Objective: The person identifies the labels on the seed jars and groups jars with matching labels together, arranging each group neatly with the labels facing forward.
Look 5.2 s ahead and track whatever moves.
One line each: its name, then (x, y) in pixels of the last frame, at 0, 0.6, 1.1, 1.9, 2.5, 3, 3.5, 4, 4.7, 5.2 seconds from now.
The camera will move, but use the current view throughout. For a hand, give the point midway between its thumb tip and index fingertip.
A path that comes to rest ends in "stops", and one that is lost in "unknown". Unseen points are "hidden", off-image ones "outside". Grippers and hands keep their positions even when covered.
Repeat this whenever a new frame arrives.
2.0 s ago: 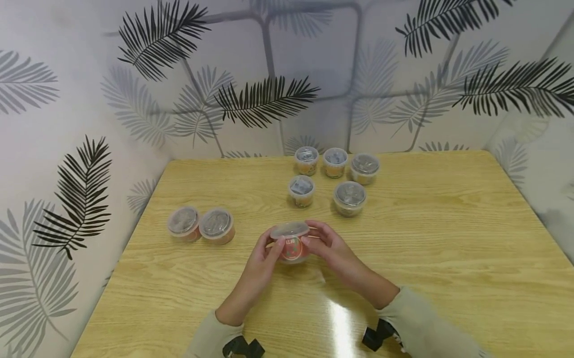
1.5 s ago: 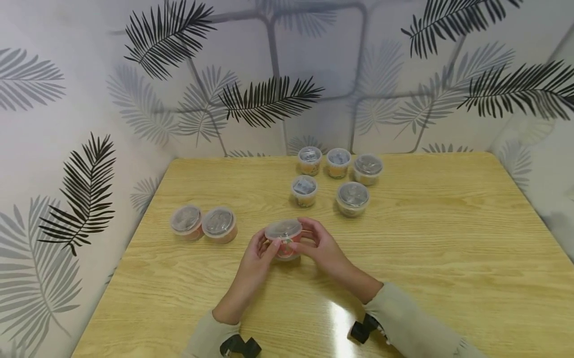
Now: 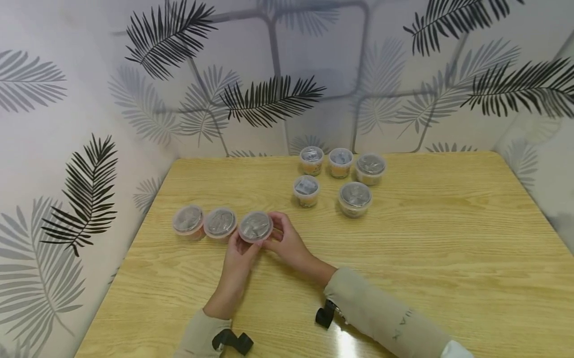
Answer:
small seed jar with orange label: (307, 191) (307, 191) (307, 191) (307, 191) (306, 190) (310, 193) (320, 197) (317, 206) (318, 211) (319, 215)
left hand: (257, 228) (257, 227) (250, 235) (287, 205) (296, 187) (298, 188) (305, 193) (307, 195) (304, 197) (311, 202)
right hand: (267, 224) (267, 223) (285, 224) (321, 190) (316, 191) (315, 191) (326, 188) (326, 192) (329, 192) (325, 196)

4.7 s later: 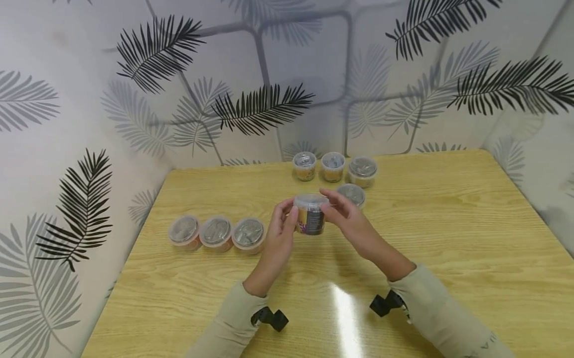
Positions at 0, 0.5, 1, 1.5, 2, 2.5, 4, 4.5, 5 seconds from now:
small seed jar with orange label: (310, 215) (312, 219) (310, 218) (309, 219) (309, 220) (309, 219) (303, 229) (298, 233) (295, 232)
left hand: (296, 202) (303, 206) (298, 204) (300, 205) (298, 204) (297, 205) (293, 225) (289, 228) (288, 228)
right hand: (320, 196) (317, 200) (320, 201) (317, 203) (318, 204) (319, 203) (308, 220) (302, 224) (300, 225)

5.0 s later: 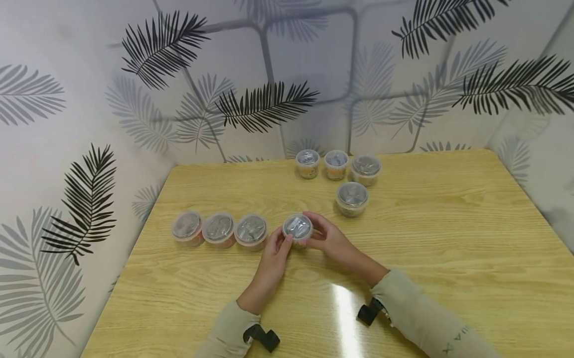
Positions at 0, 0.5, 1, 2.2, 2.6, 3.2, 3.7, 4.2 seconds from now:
small seed jar with orange label: (308, 163) (308, 163) (308, 163) (307, 163) (308, 163) (303, 166) (307, 156) (316, 175)
left hand: (291, 226) (290, 228) (297, 251) (295, 153) (295, 155) (298, 162) (298, 152) (305, 167)
right hand: (302, 223) (303, 223) (320, 208) (312, 159) (311, 159) (307, 166) (308, 154) (318, 165)

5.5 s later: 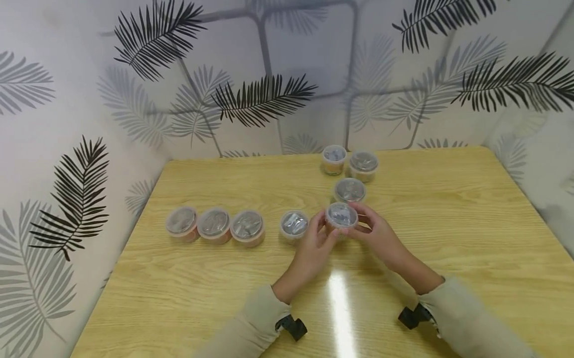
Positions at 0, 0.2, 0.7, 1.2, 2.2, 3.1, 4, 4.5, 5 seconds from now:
small seed jar with orange label: (342, 219) (338, 222) (335, 224) (330, 227) (335, 230) stops
wide seed jar with pale label: (350, 192) (350, 192) (350, 192) (350, 192) (350, 192) (351, 196) (356, 189) (355, 194) (357, 202)
left hand: (330, 215) (330, 219) (326, 222) (321, 225) (318, 239) (337, 192) (339, 181) (336, 182) (339, 190)
right hand: (342, 211) (340, 215) (336, 221) (330, 221) (338, 212) (352, 191) (358, 184) (360, 187) (361, 194)

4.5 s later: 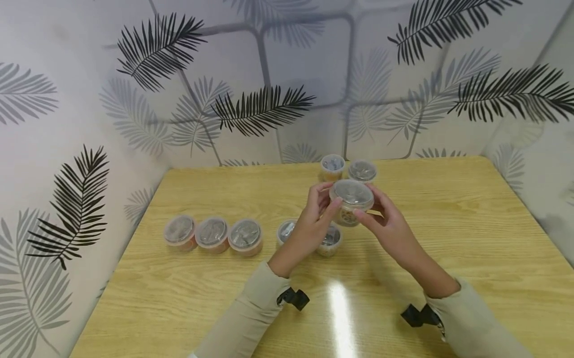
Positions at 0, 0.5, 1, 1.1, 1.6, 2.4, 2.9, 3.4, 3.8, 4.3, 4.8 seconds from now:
wide seed jar with pale label: (351, 202) (353, 210) (362, 215) (364, 217) (369, 224) (371, 233) (368, 236) (367, 238) (369, 239) (368, 236) (363, 240)
left hand: (334, 190) (337, 198) (343, 204) (344, 205) (351, 214) (360, 226) (359, 229) (359, 230) (360, 233) (359, 232) (358, 208)
right hand: (358, 196) (359, 202) (367, 207) (369, 209) (374, 217) (376, 226) (372, 229) (370, 231) (370, 231) (370, 229) (378, 207)

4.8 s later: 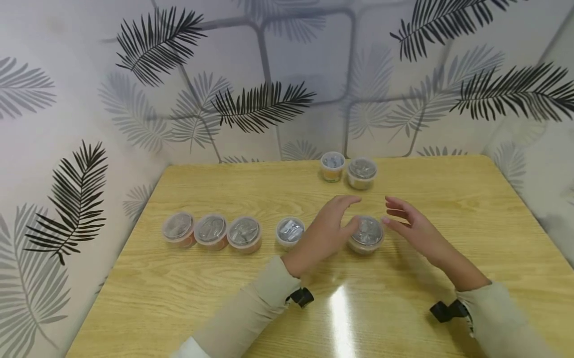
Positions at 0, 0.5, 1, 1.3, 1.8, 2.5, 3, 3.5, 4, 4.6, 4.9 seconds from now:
wide seed jar with pale label: (361, 173) (361, 173) (363, 173) (362, 173) (380, 171) (376, 191) (367, 210) (367, 218) stops
left hand: (358, 206) (352, 170) (350, 165) (356, 173) (364, 168) (361, 180) (356, 197) (352, 203) stops
right hand: (378, 205) (377, 174) (369, 166) (362, 170) (379, 166) (383, 183) (369, 199) (375, 212) (376, 214) stops

